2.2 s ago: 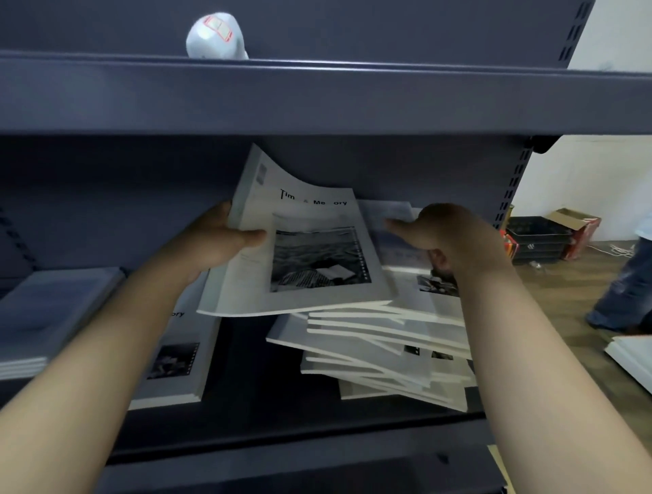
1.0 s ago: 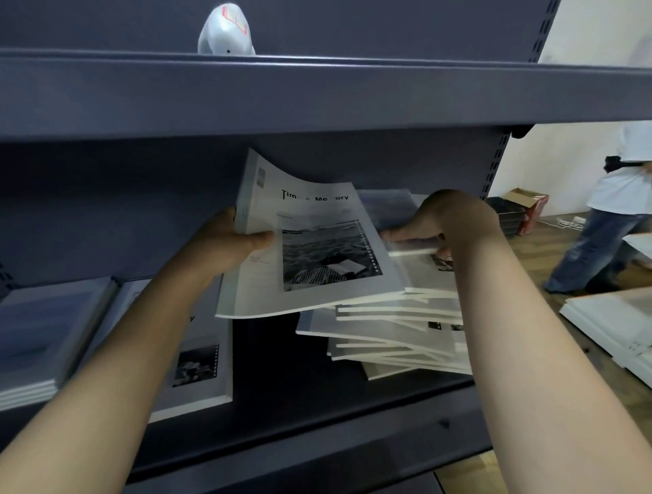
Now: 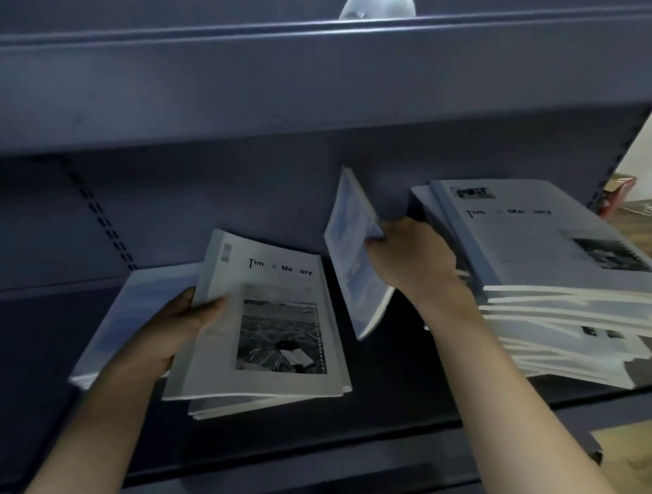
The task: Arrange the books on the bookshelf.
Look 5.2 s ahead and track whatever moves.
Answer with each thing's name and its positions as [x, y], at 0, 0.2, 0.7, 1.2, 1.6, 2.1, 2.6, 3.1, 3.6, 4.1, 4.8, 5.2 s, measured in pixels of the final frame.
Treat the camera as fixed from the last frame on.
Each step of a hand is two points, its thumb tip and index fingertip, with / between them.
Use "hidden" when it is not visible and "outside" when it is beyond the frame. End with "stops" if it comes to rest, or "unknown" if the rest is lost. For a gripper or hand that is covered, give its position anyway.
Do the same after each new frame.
small blue Fine Day book: [357, 255] [354, 259] [350, 259] [318, 264] [211, 277] [151, 309] [148, 314] stops
white Time & Memory book with blue spine: [535, 236] [535, 236] [535, 236] [535, 236] [535, 236] [535, 236] [535, 236] [535, 236] [505, 236] [503, 241] [428, 271] [404, 279]
small blue Fine Day book: hidden hidden hidden hidden hidden hidden hidden hidden hidden hidden [525, 215] [498, 216]
left hand: [227, 301]/[228, 282] [231, 307]/[227, 298] [239, 298]/[224, 311] [212, 304]/[223, 297] [113, 325]/[122, 329] [54, 349]/[65, 356] [95, 353]/[102, 356] [336, 259]/[328, 282] [502, 205]/[454, 235] [520, 224]/[453, 221] [397, 240]/[378, 228] [371, 256]/[360, 253]
right hand: [378, 238]/[384, 252] [373, 243]/[380, 259] [365, 237]/[370, 251] [330, 241]/[345, 252] [217, 261]/[230, 271] [161, 297]/[174, 311] [178, 300]/[206, 289] [390, 223]/[405, 231] [540, 214]/[535, 219] [564, 211]/[548, 222] [521, 215]/[571, 230] [503, 225]/[538, 217]

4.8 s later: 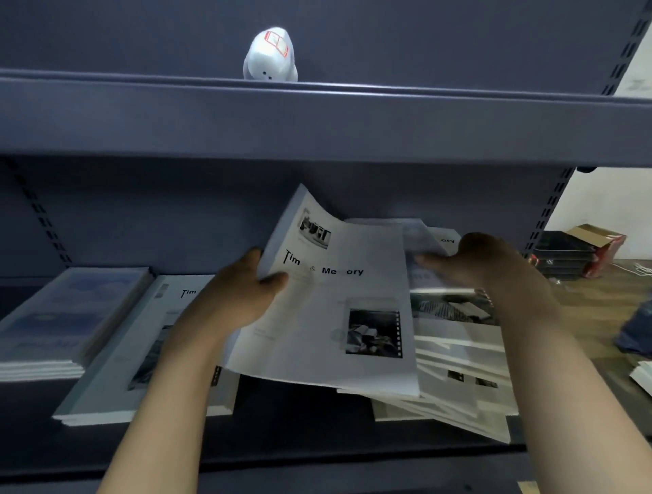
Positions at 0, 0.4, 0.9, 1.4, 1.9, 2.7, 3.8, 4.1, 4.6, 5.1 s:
white Time & Memory book with blue spine: [331, 300] [303, 308] [286, 301] [168, 303] [131, 337] [170, 339] [155, 340] stops
small blue Fine Day book: [420, 255] [398, 253] [398, 248] [298, 235] [271, 293] [253, 315] [82, 298] [93, 306] [84, 304] [84, 304]
left hand: [288, 266]/[280, 253] [260, 278]/[254, 274] [242, 273]/[237, 274] [147, 271]/[143, 283] [123, 302]/[123, 308] [157, 335]/[135, 336] outside outside [26, 287]/[34, 305] [267, 277]/[256, 290]
right hand: [415, 255]/[460, 274] [396, 262]/[439, 259] [399, 260]/[436, 243] [315, 212]/[328, 201] [273, 276]/[273, 262] [251, 296]/[264, 282] [77, 293]/[77, 300] [87, 300]/[116, 312] [122, 273]/[152, 280] [354, 259]/[362, 265]

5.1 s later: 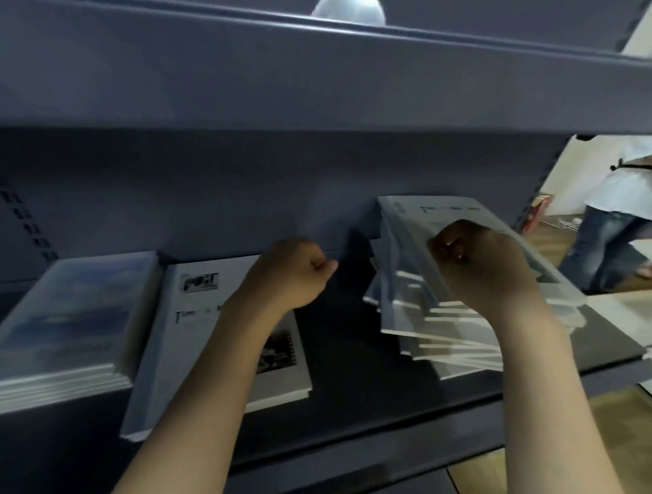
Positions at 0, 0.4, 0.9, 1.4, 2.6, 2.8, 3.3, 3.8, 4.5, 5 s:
white Time & Memory book with sea photo: [448, 234] [456, 254] [445, 256] [357, 276] [340, 275] [298, 279] [231, 328] [231, 336] [233, 332] [226, 336]
small blue Fine Day book: hidden hidden hidden [451, 253] [444, 229] [408, 221] [347, 263] [336, 277] [326, 270] [206, 261]
left hand: [334, 257]/[315, 272] [455, 216]/[397, 233] [444, 235]/[407, 236] [342, 250]/[321, 236] [312, 239]/[302, 217] [262, 242]/[260, 229] [203, 299]/[193, 279] [180, 312]/[153, 308] [210, 329]/[176, 332] [60, 293]/[36, 282]
right hand: [432, 233]/[433, 237] [502, 240]/[498, 245] [498, 233]/[495, 242] [468, 226]/[496, 236] [471, 213]/[474, 213] [440, 184]/[439, 187] [352, 229]/[356, 229] [334, 243]/[337, 242] [325, 235]/[330, 248] [176, 217]/[185, 230]

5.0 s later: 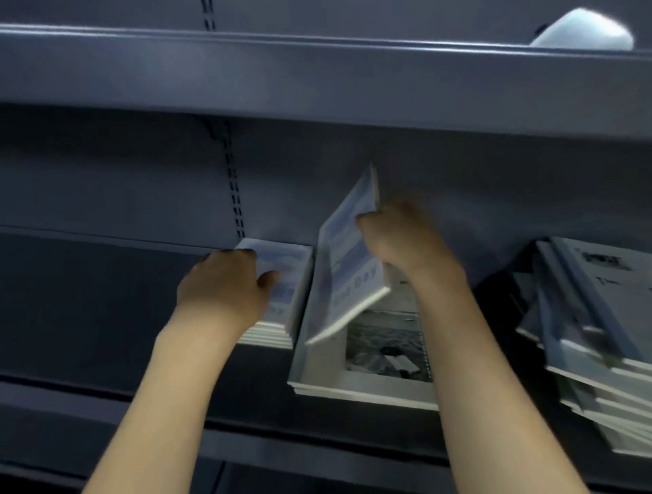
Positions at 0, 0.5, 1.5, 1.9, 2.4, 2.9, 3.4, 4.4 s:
small blue Fine Day book: [348, 260] [258, 269] stops
white Time & Memory book with blue spine: [616, 300] [616, 300] [616, 300] [616, 300] [620, 315] [606, 313] [535, 315] [557, 328]
left hand: [278, 258]/[258, 248] [181, 281]/[173, 270] [360, 289]/[342, 257] [524, 290]/[498, 267] outside/[582, 289] outside/[593, 281] [540, 280]/[510, 269] [526, 292]/[501, 293]
right hand: [362, 215]/[361, 228] [275, 244]/[277, 253] [390, 273]/[400, 263] [596, 292]/[596, 275] outside outside outside [631, 308]/outside

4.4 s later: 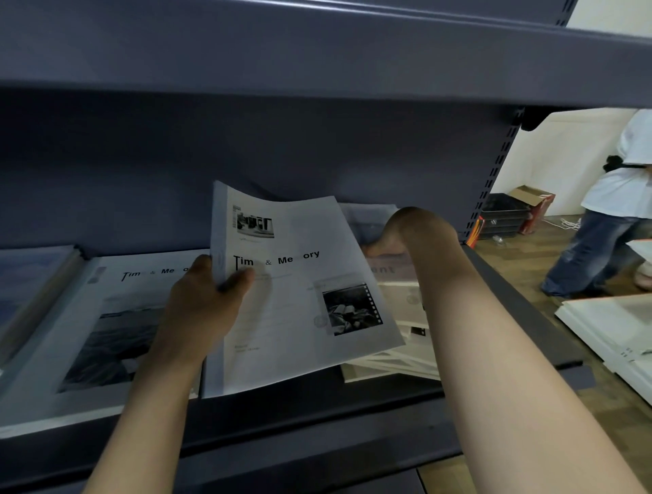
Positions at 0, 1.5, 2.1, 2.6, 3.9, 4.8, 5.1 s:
white Time & Memory book with blue spine: [290, 288] [118, 329] [117, 330] [99, 330] stops
small blue Moment book: [375, 239] [236, 269] [237, 271] [152, 263] [35, 274] stops
white Time & Memory book with beige spine: [405, 300] [405, 300] [405, 300] [405, 300] [405, 300] [405, 300] [377, 266]
left hand: [248, 261]/[231, 267] [71, 294]/[55, 302] [69, 306]/[56, 314] outside outside [320, 239]/[286, 251] [370, 253]/[315, 249]
right hand: [356, 255]/[392, 245] [234, 226]/[244, 207] [230, 227]/[235, 208] [129, 222]/[136, 228] outside/[45, 272] [375, 270]/[393, 261] [396, 273]/[415, 269]

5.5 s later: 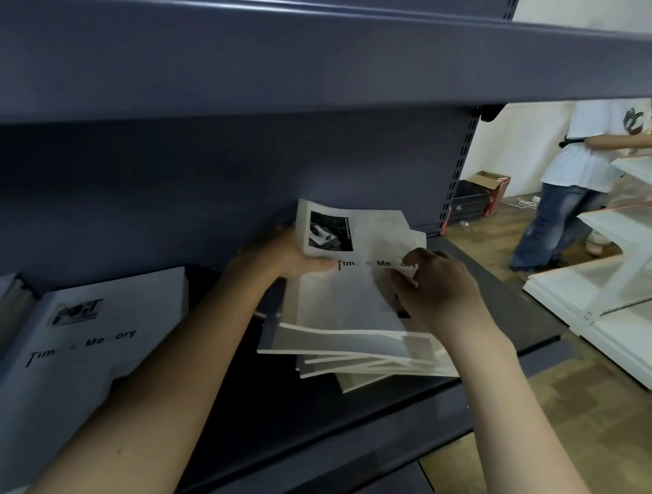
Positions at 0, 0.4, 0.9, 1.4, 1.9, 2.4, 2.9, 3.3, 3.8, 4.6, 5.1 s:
white Time & Memory book with beige spine: [351, 275] [300, 288] [263, 306] [257, 309] [86, 320] [16, 372] [85, 373] [86, 372] [37, 389] stops
small book with blue and yellow sky painting: hidden [377, 256] [361, 273] [358, 266] [239, 226] [154, 292] [142, 318] [123, 313] [11, 284] outside outside
left hand: [340, 260]/[303, 239] [268, 272]/[235, 254] [224, 289]/[190, 265] [214, 280]/[191, 264] [39, 291]/[22, 286] outside [42, 355]/[8, 351] [15, 367]/[1, 369] outside outside outside
right hand: [391, 262]/[402, 254] [370, 263]/[400, 271] [347, 266]/[394, 271] [354, 260]/[388, 258] [269, 193]/[272, 206] [189, 245]/[193, 262] [189, 267]/[187, 286] [190, 260]/[181, 277] [111, 225]/[124, 251] outside outside

